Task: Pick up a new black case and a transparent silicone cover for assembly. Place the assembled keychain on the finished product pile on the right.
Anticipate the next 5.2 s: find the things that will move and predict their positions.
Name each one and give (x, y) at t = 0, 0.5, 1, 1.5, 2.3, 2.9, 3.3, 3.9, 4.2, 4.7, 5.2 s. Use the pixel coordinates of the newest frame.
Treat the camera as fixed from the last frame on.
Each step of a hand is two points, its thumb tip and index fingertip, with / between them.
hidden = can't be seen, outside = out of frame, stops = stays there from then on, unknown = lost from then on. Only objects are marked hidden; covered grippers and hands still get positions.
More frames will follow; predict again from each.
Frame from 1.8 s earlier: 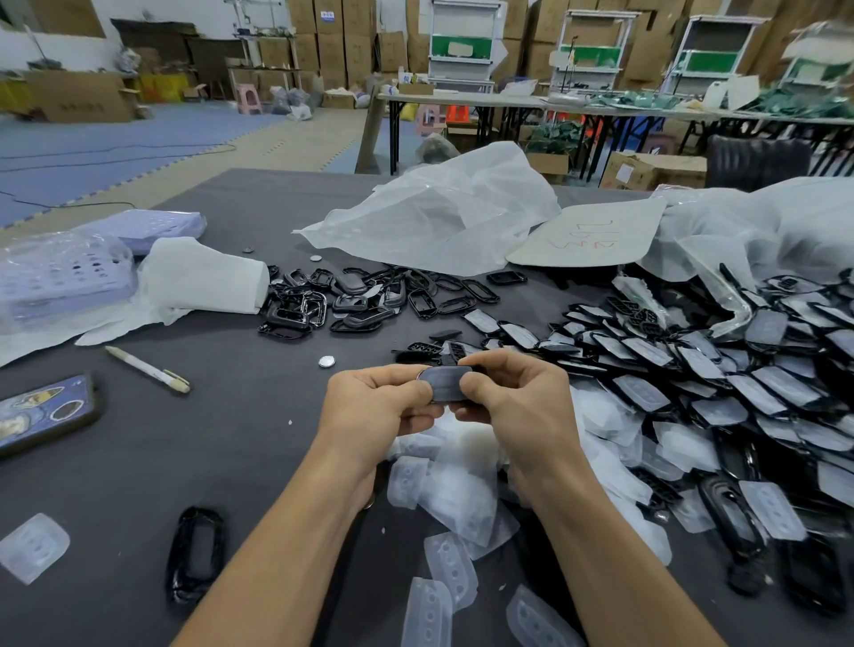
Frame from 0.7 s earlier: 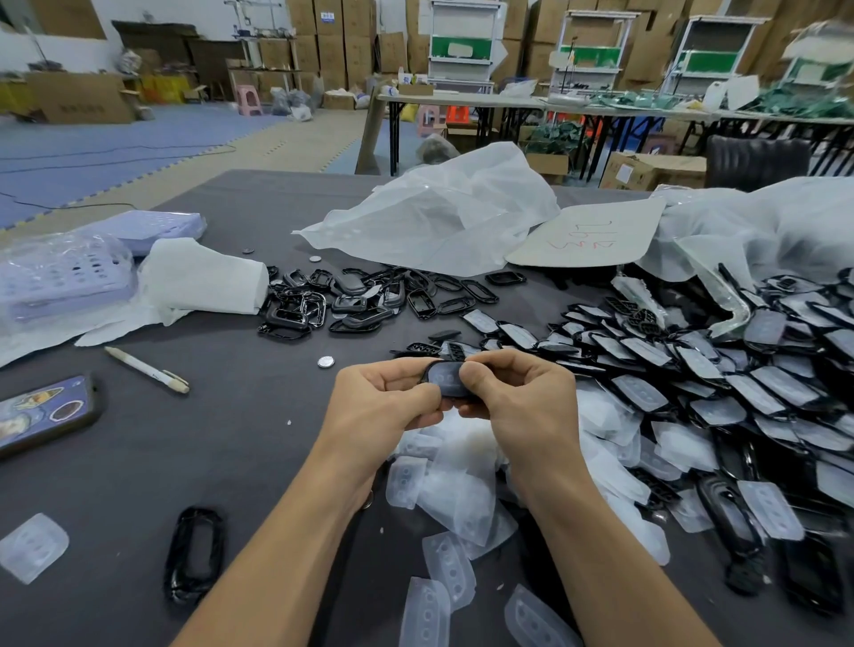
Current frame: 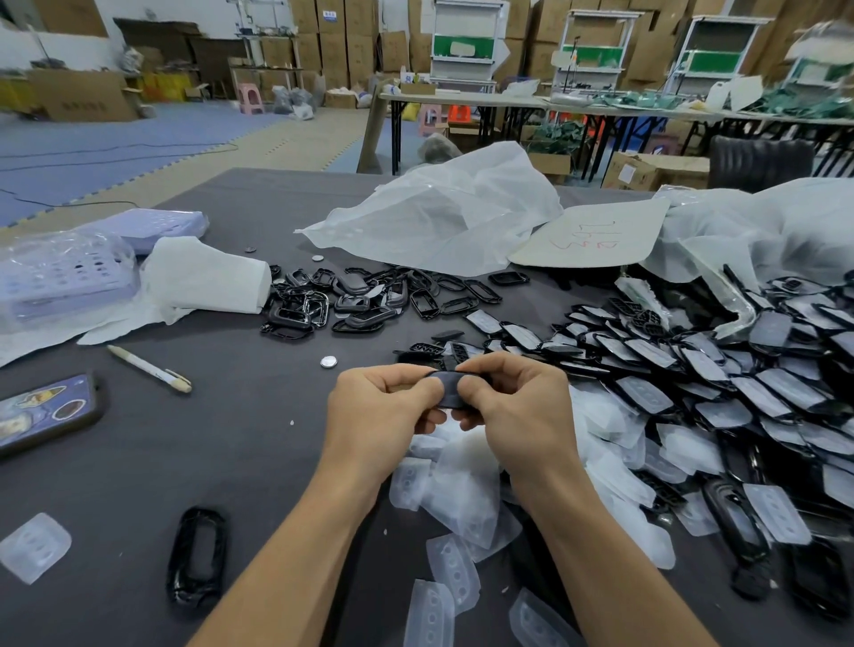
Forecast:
black key case with translucent cover: (450, 388) (450, 392) (447, 396) (451, 387) (496, 394) (691, 360) stops
glossy black key case frame: hidden hidden hidden hidden hidden hidden hidden (381, 328) (355, 348) (378, 362) (421, 375)
left hand: (434, 389)/(449, 378) (435, 377)/(455, 364) (432, 386)/(450, 371) (425, 409)/(458, 377) (432, 390)/(450, 393) (443, 430)/(460, 413) (404, 377)/(421, 377) (385, 329)/(378, 328) (347, 342)/(352, 345) (380, 369)/(383, 358) (418, 378)/(426, 360)
right hand: (462, 384)/(457, 377) (457, 393)/(443, 380) (457, 388)/(442, 378) (469, 380)/(456, 372) (498, 412)/(484, 377) (453, 419)/(429, 412) (447, 408)/(438, 412) (444, 412)/(431, 411) (451, 409)/(435, 390) (415, 351)/(412, 356) (460, 364)/(454, 376)

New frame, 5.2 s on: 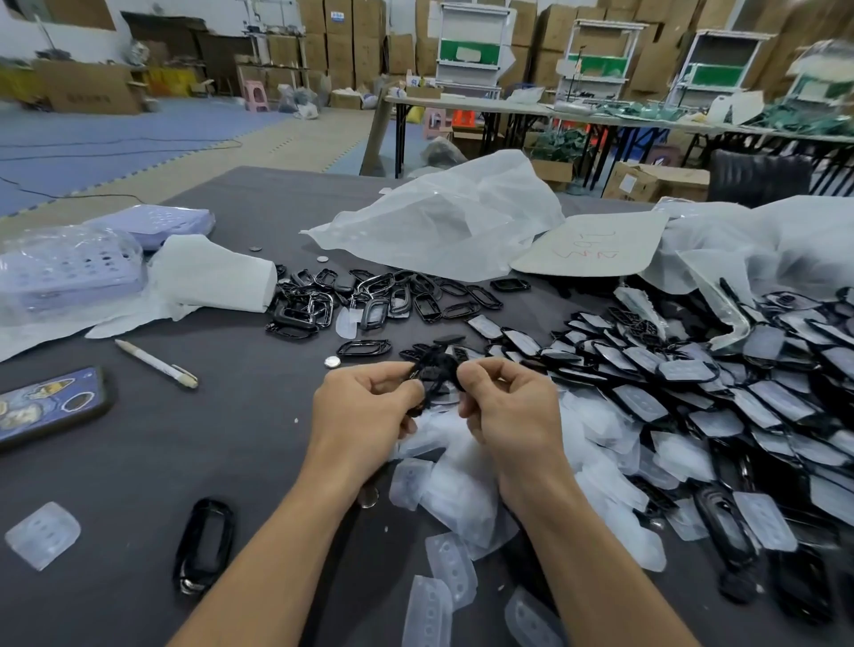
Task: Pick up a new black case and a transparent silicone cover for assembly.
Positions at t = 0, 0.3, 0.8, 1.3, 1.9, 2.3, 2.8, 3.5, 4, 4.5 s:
glossy black key case frame: (424, 378) (435, 369) (426, 367) (431, 374) (451, 372) (459, 379) (461, 381) (458, 377) (443, 379) (436, 384)
left hand: (421, 380)/(430, 363) (413, 385)/(446, 358) (415, 389)/(418, 358) (416, 377)/(417, 363) (430, 383)/(441, 369) (450, 387)/(449, 366) (453, 390)/(451, 362) (445, 392)/(446, 368) (444, 380)/(452, 366) (435, 386)/(450, 371)
right hand: (462, 368)/(456, 380) (464, 371)/(461, 373) (467, 369)/(466, 371) (465, 373)/(458, 360) (466, 370)/(467, 369) (474, 373)/(472, 380) (480, 375)/(479, 379) (471, 373)/(479, 381) (456, 385)/(452, 386) (445, 384)/(444, 392)

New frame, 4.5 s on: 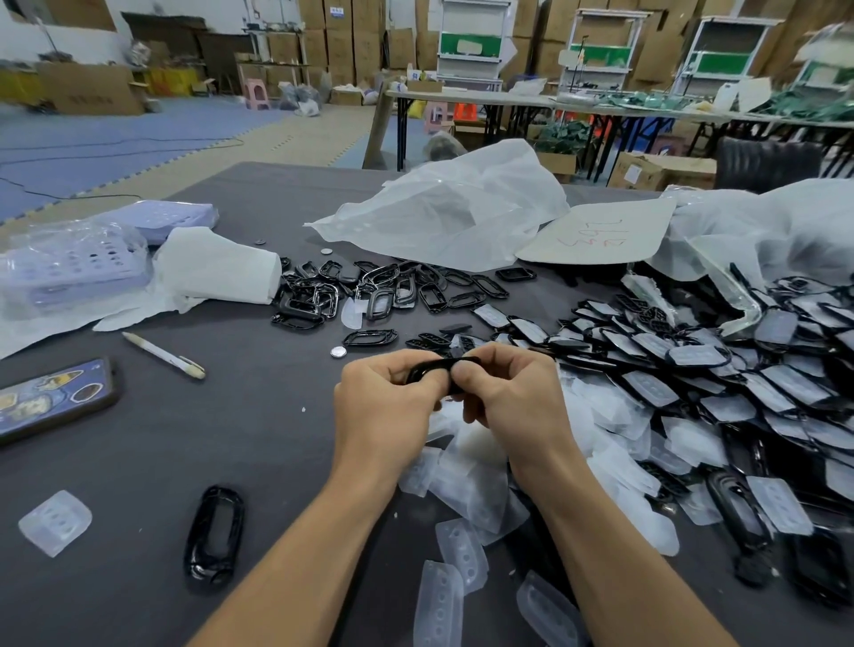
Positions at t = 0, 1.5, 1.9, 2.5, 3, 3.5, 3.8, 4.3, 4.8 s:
glossy black key case frame: (444, 371) (446, 385) (450, 376) (441, 385) (448, 377) (441, 378) (446, 390) (403, 356) (374, 350)
left hand: (443, 373)/(458, 356) (445, 393)/(450, 374) (447, 379)/(448, 360) (438, 390)/(443, 362) (433, 388)/(440, 364) (424, 386)/(430, 363) (440, 381)/(445, 371) (398, 357)/(412, 345) (379, 360)/(361, 314)
right hand: (454, 370)/(452, 378) (450, 377)/(446, 380) (452, 373)/(447, 377) (452, 383)/(443, 383) (464, 374)/(458, 358) (459, 370)/(452, 369) (461, 378)/(449, 371) (459, 366)/(447, 350) (383, 418)/(392, 386)

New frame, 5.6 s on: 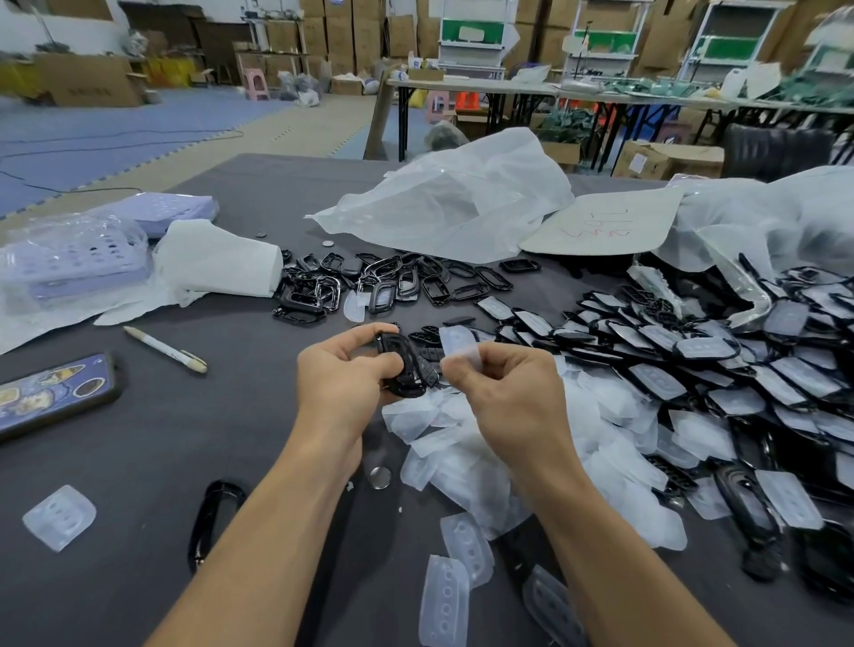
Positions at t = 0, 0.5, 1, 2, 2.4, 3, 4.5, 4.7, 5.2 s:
glossy black key case frame: (400, 364) (407, 367) (417, 373) (453, 373) (457, 375) (438, 363) (442, 367) (444, 368) (439, 356)
translucent silicone cover: (459, 347) (466, 344) (459, 365) (453, 374) (457, 377) (438, 364) (442, 367) (444, 368) (439, 358)
left hand: (399, 366)/(401, 334) (404, 370)/(409, 338) (411, 371)/(417, 339) (450, 372)/(454, 343) (450, 373)/(459, 348) (429, 364)/(439, 334) (426, 362)/(423, 352) (428, 365)/(426, 355) (416, 352)/(413, 344)
right hand: (445, 357)/(452, 385) (461, 364)/(443, 345) (453, 352)/(446, 347) (446, 351)/(452, 360) (454, 346)/(461, 363) (447, 359)/(451, 369) (451, 360)/(446, 357) (455, 358)/(451, 357) (470, 351)/(469, 353)

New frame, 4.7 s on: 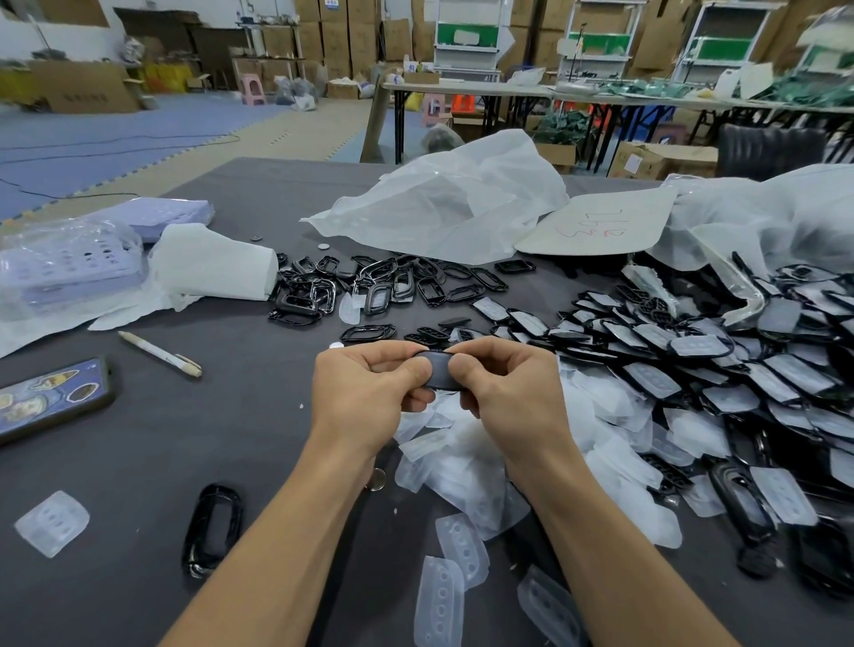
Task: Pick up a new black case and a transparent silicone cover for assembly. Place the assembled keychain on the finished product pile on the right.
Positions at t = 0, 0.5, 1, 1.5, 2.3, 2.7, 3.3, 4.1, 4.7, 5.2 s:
glossy black key case frame: (439, 370) (433, 357) (426, 353) (424, 353) (445, 371) (444, 367) (440, 368) (449, 380) (641, 359) hidden
translucent silicone cover: (439, 370) (433, 359) (426, 353) (424, 353) (445, 371) (444, 367) (440, 368) (449, 380) (641, 357) hidden
left hand: (423, 366)/(421, 357) (411, 354)/(408, 345) (405, 348)/(401, 340) (406, 350)/(402, 340) (431, 359)/(438, 354) (425, 368)/(431, 359) (414, 375)/(420, 359) (421, 385)/(424, 351) (443, 368)/(446, 354) (422, 350)/(412, 317)
right hand: (450, 359)/(446, 358) (464, 352)/(463, 354) (455, 352)/(452, 351) (440, 361)/(442, 363) (457, 352)/(447, 366) (461, 357)/(459, 356) (460, 374)/(449, 357) (450, 398)/(428, 356) (655, 383)/(627, 342) (563, 323)/(538, 302)

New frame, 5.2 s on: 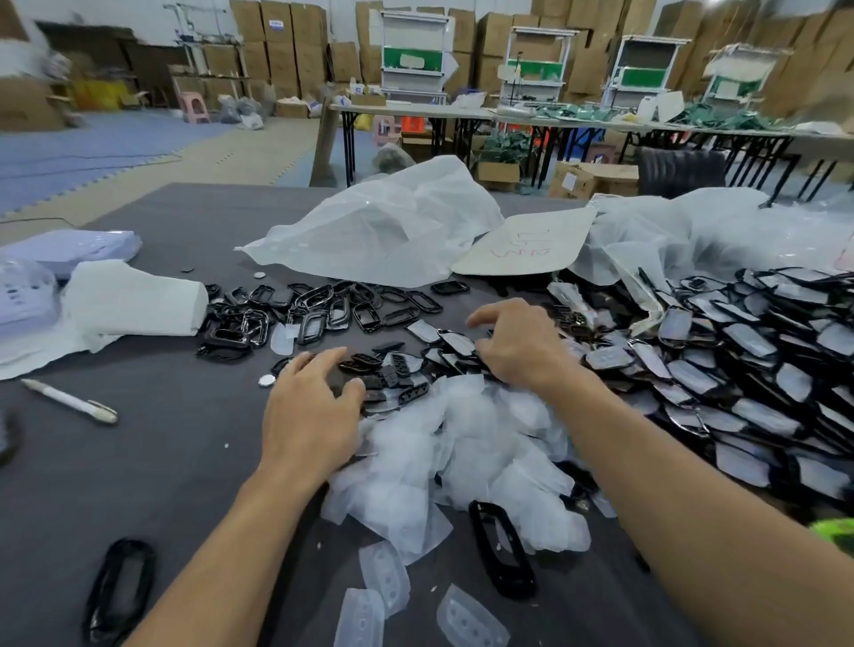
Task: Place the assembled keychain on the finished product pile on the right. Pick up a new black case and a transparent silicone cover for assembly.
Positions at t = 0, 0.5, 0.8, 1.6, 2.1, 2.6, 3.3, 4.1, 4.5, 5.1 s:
glossy black key case frame: hidden (385, 308) (380, 336) (326, 356) (326, 359) (375, 372) (377, 377) (390, 388) stops
small black button insert: hidden hidden hidden (408, 398) (404, 382) (398, 364) (415, 362) (391, 379) stops
glossy black key case frame: (287, 364) (309, 356) (346, 361) hidden hidden (295, 371) stops
left hand: (354, 378)/(345, 346) (334, 385)/(335, 358) (351, 360)/(348, 342) (322, 344)/(325, 347) (342, 368)/(335, 349) (372, 386)/(378, 351) (361, 384)/(363, 355) (382, 395)/(388, 366) (388, 399)/(394, 368) (391, 401)/(397, 367)
right hand: (488, 343)/(465, 324) (402, 314)/(401, 313) (383, 343)/(374, 350) (414, 393)/(395, 381) (438, 356)/(431, 349) (412, 378)/(411, 366) (431, 357)/(427, 361) (405, 379)/(402, 379) (400, 379)/(408, 398) (408, 378)/(416, 396)

